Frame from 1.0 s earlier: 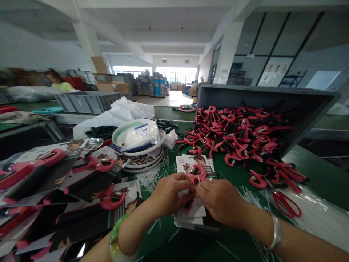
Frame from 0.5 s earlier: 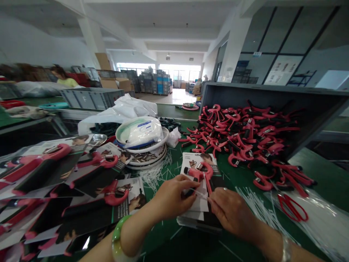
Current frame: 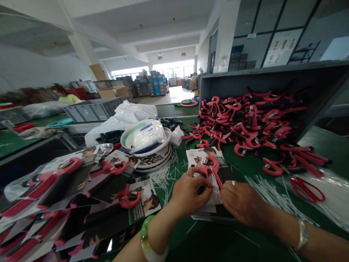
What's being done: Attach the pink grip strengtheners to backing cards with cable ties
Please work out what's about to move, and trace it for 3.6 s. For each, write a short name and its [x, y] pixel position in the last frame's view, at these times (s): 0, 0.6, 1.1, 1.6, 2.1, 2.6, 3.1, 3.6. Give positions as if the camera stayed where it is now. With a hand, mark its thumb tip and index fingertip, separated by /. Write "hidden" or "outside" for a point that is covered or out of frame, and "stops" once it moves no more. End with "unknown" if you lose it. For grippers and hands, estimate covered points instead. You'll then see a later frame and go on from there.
printed backing card: [213, 188] [217, 187] [219, 190] [220, 189] [216, 191] [215, 193] [214, 189] [214, 189]
red-handled scissors: [303, 187] [303, 187] [298, 183] [318, 192] [250, 187] [242, 181] [255, 190] [245, 192]
white cable tie: [215, 190] [220, 195] [220, 194] [220, 193] [220, 193] [220, 193] [220, 193] [219, 190]
white cable tie: hidden hidden [213, 171] [211, 170] [212, 172] [211, 170] [180, 158] hidden
left hand: [209, 190]/[213, 188] [205, 193]/[210, 190] [218, 179]/[214, 182] [213, 175]/[212, 184] [213, 178]/[211, 184] [214, 179]/[211, 186] [189, 166]/[186, 160] [210, 186]/[207, 184]
right hand: [225, 195]/[222, 201] [234, 206]/[232, 209] [294, 180]/[298, 187] [303, 182]/[290, 188] [234, 191]/[240, 192] [231, 178]/[235, 188] [246, 203]/[243, 195] [248, 215]/[237, 195]

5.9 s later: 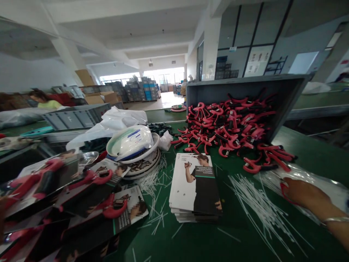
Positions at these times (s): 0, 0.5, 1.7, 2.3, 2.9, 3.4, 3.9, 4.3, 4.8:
red-handled scissors: [285, 187] hidden [275, 191] stops
printed backing card: [194, 183] [194, 183] [188, 179] [190, 181] [195, 188] [209, 198] [190, 194] [176, 194] [169, 192]
white cable tie: hidden hidden [227, 181] [215, 192] [208, 193] [195, 190] [184, 187] [177, 186] [173, 185]
right hand: [283, 186]/[280, 185] [242, 178]/[245, 182] [223, 183]/[222, 180] [219, 195]/[216, 189] [206, 192]/[200, 192] unknown

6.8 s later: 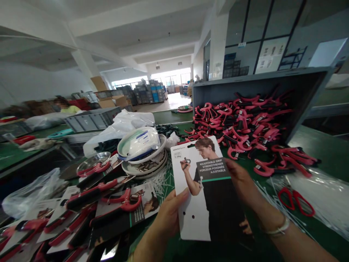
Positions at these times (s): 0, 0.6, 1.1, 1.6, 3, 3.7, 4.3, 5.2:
printed backing card: [207, 191] [207, 185] [198, 179] [199, 185] [198, 185] [210, 178] [219, 183] [222, 192]
white cable tie: [201, 183] [219, 182] hidden hidden [217, 168] [217, 168] [217, 168] hidden
white cable tie: hidden hidden hidden [267, 198] [194, 193] [190, 192] [213, 194] [214, 200]
left hand: [190, 190]/[195, 187] [199, 182]/[200, 183] [193, 176]/[188, 168] [184, 189]/[179, 186] [189, 187]/[192, 183] [201, 192]/[198, 183] [215, 185]/[214, 192] [217, 190]/[215, 197]

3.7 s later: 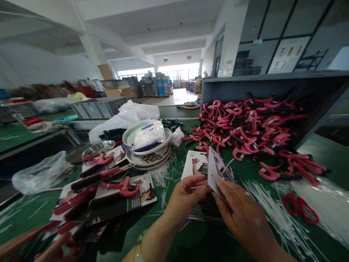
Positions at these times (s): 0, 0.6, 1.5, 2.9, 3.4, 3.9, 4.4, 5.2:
printed backing card: [217, 175] [227, 182] [229, 190] [203, 177] [207, 177] [205, 179] [204, 180] [203, 182]
pink grip strengthener: hidden hidden hidden hidden [241, 145] [235, 142] [213, 139] [205, 166]
white cable tie: [199, 187] [224, 191] [226, 198] [183, 175] stops
left hand: [209, 189]/[204, 179] [224, 183]/[222, 189] [227, 188]/[222, 195] [190, 189]/[191, 176] [196, 192]/[196, 177] [197, 191]/[197, 178] [198, 192]/[197, 178] [196, 189]/[194, 174]
right hand: [216, 195]/[215, 183] [233, 200]/[231, 186] [235, 212]/[231, 198] [249, 148]/[246, 141] [236, 143]/[237, 140] [246, 130]/[254, 133] [217, 112]/[228, 126] [221, 170]/[229, 174]

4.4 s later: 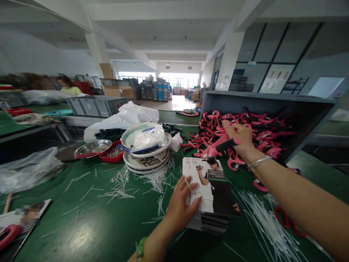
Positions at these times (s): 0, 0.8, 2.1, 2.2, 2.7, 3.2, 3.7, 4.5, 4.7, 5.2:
pink grip strengthener: [216, 148] [206, 173] [209, 184] [209, 183] [207, 183] [206, 184] [210, 183] [211, 184] [211, 184] [211, 180]
left hand: [198, 199]/[197, 185] [196, 196]/[196, 181] [187, 176]/[186, 169] [192, 165]/[192, 164] [214, 172]/[212, 173] [212, 171]/[211, 172] [212, 174]/[214, 174] [211, 175]/[215, 175] [210, 175]/[215, 175] [211, 180]/[217, 176]
right hand: [221, 123]/[231, 137] [222, 179]/[229, 183] [223, 198]/[220, 189] [222, 194]/[217, 186] [215, 194]/[209, 192] [215, 196]/[214, 197] [215, 180]/[214, 184] [214, 180]/[214, 184] stops

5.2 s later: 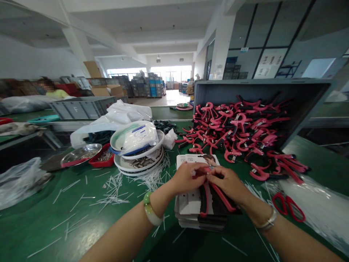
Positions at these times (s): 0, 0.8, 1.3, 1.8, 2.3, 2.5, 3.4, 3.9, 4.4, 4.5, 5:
printed backing card: [197, 191] [200, 193] [203, 194] [207, 197] [201, 193] [200, 196] [201, 192] stops
pink grip strengthener: [206, 177] [205, 180] [203, 183] [207, 186] [204, 181] [204, 182] [203, 184] [200, 181] stops
white cable tie: [208, 171] [203, 171] [204, 173] [205, 177] [207, 179] [207, 181] [206, 185] hidden hidden hidden hidden
white cable tie: hidden hidden hidden hidden hidden hidden [183, 198] [187, 195] [191, 193] [191, 193] [196, 193]
left hand: [206, 177]/[212, 172] [208, 171]/[206, 172] [205, 174]/[206, 175] [208, 172]/[209, 173] [204, 180]/[204, 178] [204, 180]/[203, 178] [180, 205]/[180, 200] [180, 187]/[178, 188] [184, 191]/[192, 183] [185, 192]/[191, 186] [188, 194]/[195, 190]
right hand: [207, 175]/[208, 181] [204, 177]/[203, 173] [203, 175]/[202, 178] [202, 177]/[201, 177] [214, 190]/[208, 194] [212, 196]/[211, 201] [212, 207]/[209, 209] [197, 196]/[197, 200] [198, 196]/[196, 198] [198, 196]/[196, 199] [198, 196]/[198, 202]

